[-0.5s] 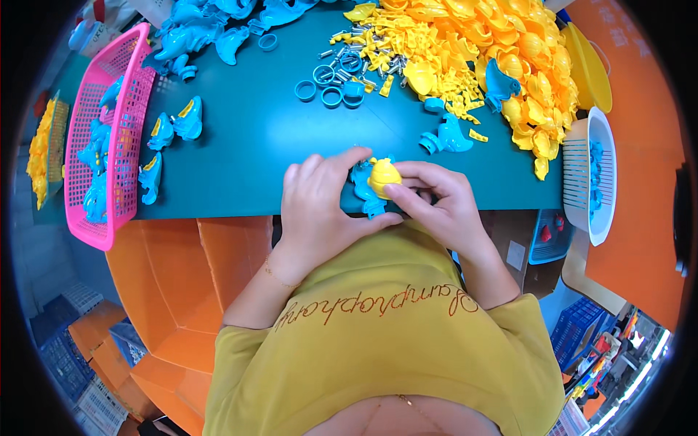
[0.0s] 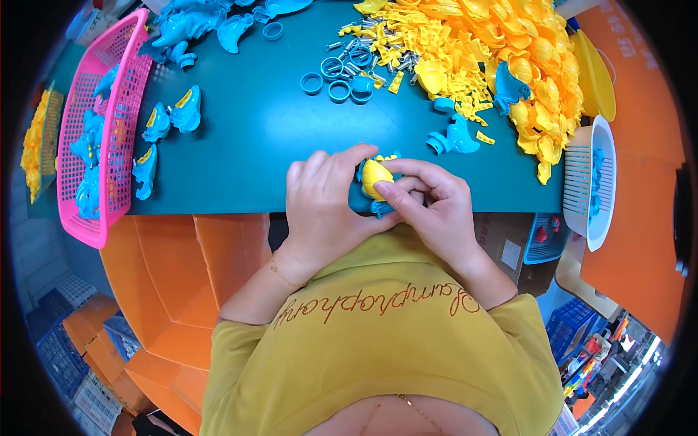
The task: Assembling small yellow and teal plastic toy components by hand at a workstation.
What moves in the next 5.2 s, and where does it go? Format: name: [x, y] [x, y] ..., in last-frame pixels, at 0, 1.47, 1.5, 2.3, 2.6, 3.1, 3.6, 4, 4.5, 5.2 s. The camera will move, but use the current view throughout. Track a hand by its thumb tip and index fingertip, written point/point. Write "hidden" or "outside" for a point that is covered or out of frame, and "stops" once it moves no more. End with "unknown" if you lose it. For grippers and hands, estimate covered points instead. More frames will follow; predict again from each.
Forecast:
yellow toy belly shell: [376, 179] [371, 188] [371, 188] [371, 186] [372, 187] [370, 182] [392, 182] [388, 182] [369, 178] [341, 172]
teal dinosaur half with yellow spine: [380, 196] [389, 184] [389, 184] [386, 186] [374, 203] [375, 196] [392, 203] [361, 198] [379, 195] [331, 189]
plain teal dinosaur half: [456, 137] [456, 137] [456, 137] [421, 185] [398, 187] [390, 184] [401, 165] [376, 177] [396, 172] [355, 159]
teal round cap: [444, 105] [444, 105] [444, 105] [444, 105] [444, 105] [444, 105] [444, 105] [444, 105] [444, 105] [429, 123]
left hand: [389, 205]/[374, 155] [372, 218]/[379, 158] [371, 218]/[379, 158] [371, 218]/[377, 151] [371, 218]/[380, 151] [378, 213]/[378, 148] [384, 218]/[365, 142] [364, 211]/[370, 158] [374, 207]/[374, 173] [365, 199]/[344, 140]
right hand: [379, 191]/[381, 169] [429, 159]/[464, 122] [429, 161]/[464, 124] [412, 219]/[413, 155] [395, 224]/[385, 165] [393, 230]/[382, 170] [389, 219]/[404, 155] [392, 213]/[393, 155] [386, 205]/[382, 173] [429, 146]/[432, 129]

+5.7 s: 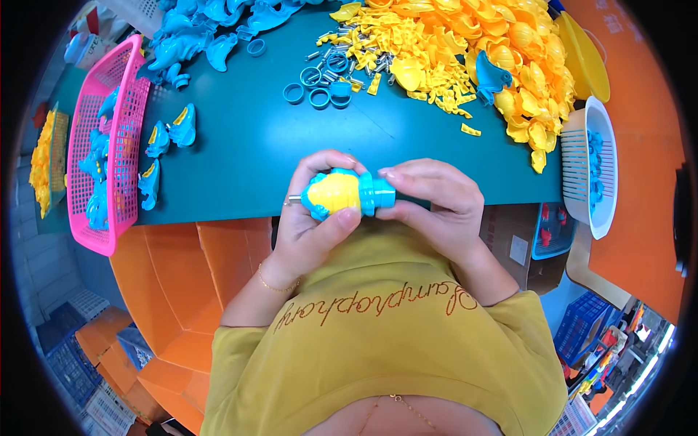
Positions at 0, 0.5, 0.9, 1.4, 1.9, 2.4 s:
yellow toy belly shell: [335, 193] [282, 157] hidden hidden hidden hidden
teal dinosaur half with yellow spine: [326, 209] [271, 174] hidden hidden hidden hidden
plain teal dinosaur half: [337, 177] [266, 153] hidden hidden hidden hidden
teal round cap: [384, 194] [300, 150] hidden hidden hidden hidden
teal dinosaur half with yellow spine: [183, 128] [183, 128] [183, 128] [183, 128] [305, 124] [369, 165]
teal dinosaur half with yellow spine: [158, 140] [158, 140] [158, 140] [207, 126] [265, 116] [260, 122]
left hand: [353, 218]/[342, 159] [286, 172]/[252, 129] [94, 140]/[65, 142] [198, 146]/[175, 122] [293, 162]/[287, 135] [345, 199]/[347, 185]
right hand: [377, 216]/[381, 180] [368, 207]/[362, 178] [373, 194]/[369, 174] [371, 197]/[367, 182] [482, 143]/[487, 132] [520, 115]/[533, 105]

